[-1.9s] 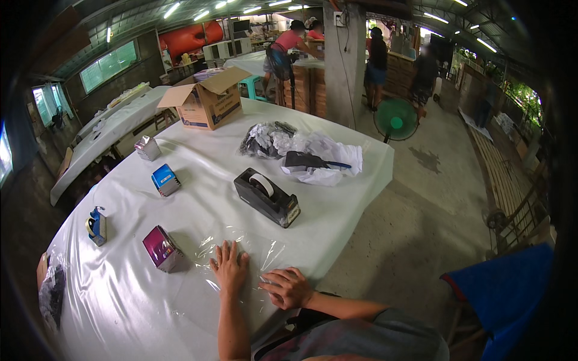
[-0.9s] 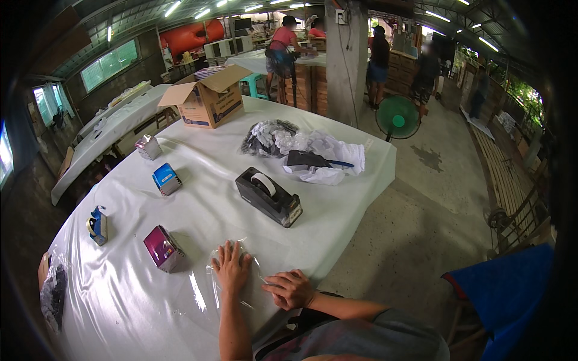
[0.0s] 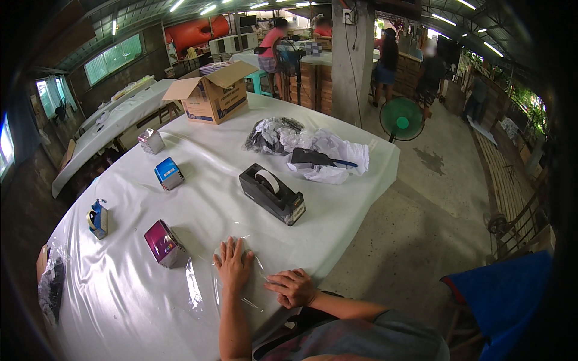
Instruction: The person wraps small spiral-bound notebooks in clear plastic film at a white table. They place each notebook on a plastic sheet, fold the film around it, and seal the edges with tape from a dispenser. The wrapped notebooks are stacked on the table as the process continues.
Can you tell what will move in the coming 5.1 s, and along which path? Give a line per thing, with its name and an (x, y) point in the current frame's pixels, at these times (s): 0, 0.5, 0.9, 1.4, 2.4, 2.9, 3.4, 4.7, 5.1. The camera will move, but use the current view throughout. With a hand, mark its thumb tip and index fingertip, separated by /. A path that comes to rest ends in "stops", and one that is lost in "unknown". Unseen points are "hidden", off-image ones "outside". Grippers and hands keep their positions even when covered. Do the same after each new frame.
stack of blue spiral notebooks: (169, 173) (169, 173) (169, 173) (169, 173) (169, 173) (169, 173) (169, 173) (169, 173) (181, 170)
clear plastic film sheet: (230, 273) (231, 273) (232, 272) (233, 265) (227, 267) (236, 270) (230, 271) (217, 285) (217, 285)
right hand: (279, 293)/(267, 285) (277, 294)/(267, 285) (271, 293)/(261, 284) (265, 292)/(257, 283) (277, 292)/(269, 286) (278, 292)/(270, 286) (279, 292)/(271, 287) (179, 160)/(193, 160) (177, 171)/(188, 165)

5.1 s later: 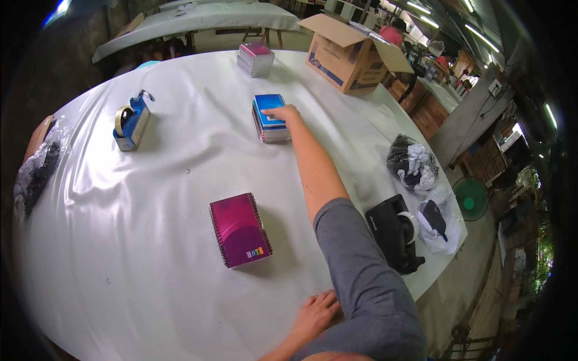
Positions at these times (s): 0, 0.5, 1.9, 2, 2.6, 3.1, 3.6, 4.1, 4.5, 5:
stack of blue spiral notebooks: (271, 117) (262, 117) (311, 316) (304, 313) (300, 320) (294, 316) (292, 310) (305, 316) (309, 320) (300, 309)
left hand: (329, 315)/(337, 302) (329, 313)/(337, 303) (321, 330)/(282, 299) (310, 327)/(279, 300) (316, 327)/(273, 311) (303, 322)/(277, 305) (302, 321)/(279, 300) (303, 321)/(282, 298) (318, 339)/(280, 301) (310, 321)/(278, 297)
right hand: (263, 114)/(277, 113) (252, 116)/(263, 117) (307, 336)/(324, 280) (306, 333)/(329, 283) (297, 336)/(304, 298) (297, 328)/(313, 291) (297, 325)/(305, 288) (316, 346)/(330, 287) (305, 331)/(318, 289) (302, 325)/(310, 289)

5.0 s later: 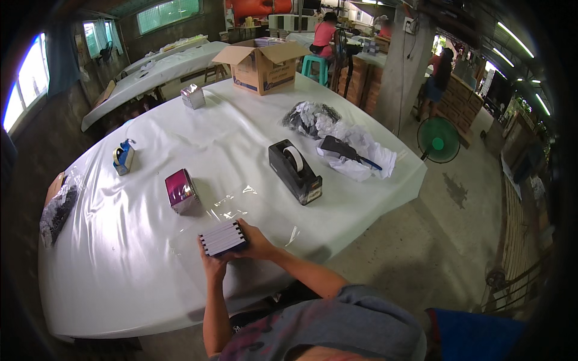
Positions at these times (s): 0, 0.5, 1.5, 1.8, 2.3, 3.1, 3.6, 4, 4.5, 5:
stack of blue spiral notebooks: (223, 238) (235, 223) (270, 222) (270, 222) (282, 216) (239, 226) (243, 233) (235, 228) (233, 236) (233, 234)
clear plastic film sheet: (231, 235) (231, 235) (238, 252) (234, 252) (243, 254) (229, 255) (243, 251) stops
left hand: (237, 253)/(213, 235) (220, 232)/(192, 219) (217, 283)/(187, 255) (209, 283)/(192, 253) (204, 277)/(192, 247) (207, 277)/(197, 246) (217, 271)/(197, 236) (209, 274)/(190, 239) (226, 260)/(205, 224) (225, 257)/(205, 221)
right hand: (231, 256)/(230, 223) (235, 235)/(232, 217) (268, 228)/(269, 219) (268, 229)/(271, 220) (282, 220)/(281, 215) (238, 231)/(240, 227) (239, 238)/(240, 233) (233, 231)/(232, 228) (230, 241)/(234, 238) (232, 240)/(236, 237)

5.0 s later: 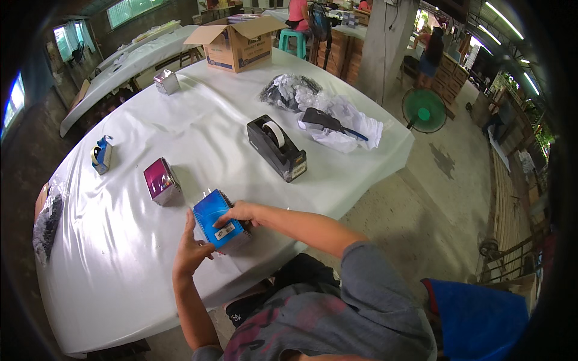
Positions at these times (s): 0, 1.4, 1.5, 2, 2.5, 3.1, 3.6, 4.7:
clear plastic film sheet: (230, 233) (238, 221) (243, 215) (233, 214) (235, 210) (232, 223) (235, 222) (231, 216)
left hand: (212, 246)/(188, 210) (222, 244)/(202, 206) (226, 240)/(205, 206) (241, 233)/(195, 198) (218, 215)/(197, 201) (219, 237)/(214, 213) (221, 237)/(215, 194) (230, 235)/(225, 201)
right hand: (217, 227)/(222, 222) (219, 225)/(223, 220) (217, 225)/(222, 220) (216, 224)/(230, 195) (214, 220)/(220, 186) (243, 217)/(252, 186) (255, 210)/(255, 201) (210, 174)/(208, 175)

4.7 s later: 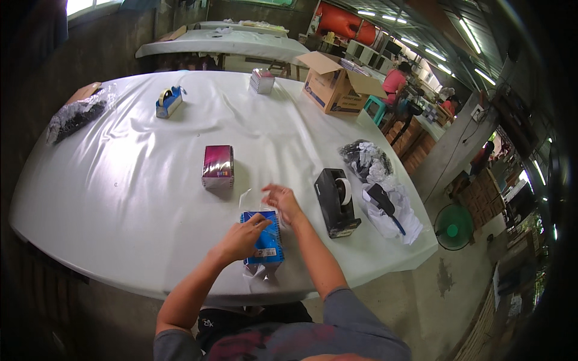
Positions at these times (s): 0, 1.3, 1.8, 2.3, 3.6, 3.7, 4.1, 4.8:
left hand: (257, 253)/(270, 222) (260, 249)/(268, 219) (254, 252)/(249, 226) (277, 256)/(266, 215) (276, 256)/(263, 216) (276, 257)/(263, 217) (272, 254)/(255, 206) (255, 244)/(251, 217)
right hand: (266, 189)/(261, 188) (285, 186)/(281, 161) (273, 237)/(252, 220) (270, 237)/(265, 231) (269, 231)/(268, 230) (267, 231)/(265, 230) (263, 243)/(247, 212) (268, 284)/(250, 253)

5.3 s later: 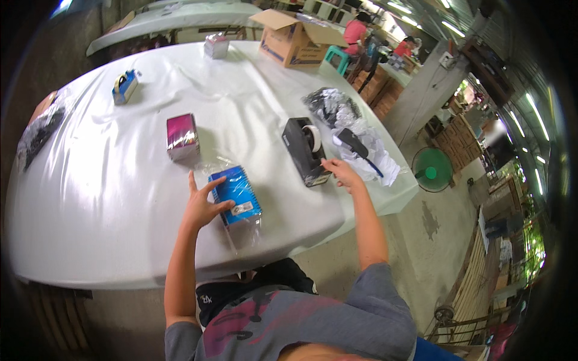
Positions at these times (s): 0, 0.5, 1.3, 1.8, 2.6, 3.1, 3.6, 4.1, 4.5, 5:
stack of blue spiral notebooks: (235, 195) (233, 198) (238, 195) (237, 197) (239, 209) (231, 209) (258, 212) (254, 208) (265, 209) (274, 202)
clear plastic film sheet: (235, 200) (233, 203) (238, 199) (237, 201) (238, 206) (227, 208) (257, 208) (254, 206) (269, 212) (276, 204)
left hand: (232, 206)/(221, 179) (230, 207)/(219, 180) (235, 206)/(224, 179) (235, 207)/(224, 181) (247, 226)/(208, 188) (244, 226)/(235, 214) (254, 233)/(225, 202) (243, 233)/(239, 213) (264, 220)/(262, 213) (273, 208)/(267, 211)
right hand: (322, 164)/(323, 169) (325, 162)/(322, 164) (267, 175)/(274, 136) (228, 194)/(229, 144) (249, 234)/(259, 181) (242, 224)/(240, 218) (332, 188)/(335, 168) (283, 233)/(296, 186) (278, 226)/(304, 172) (265, 233)/(283, 183)

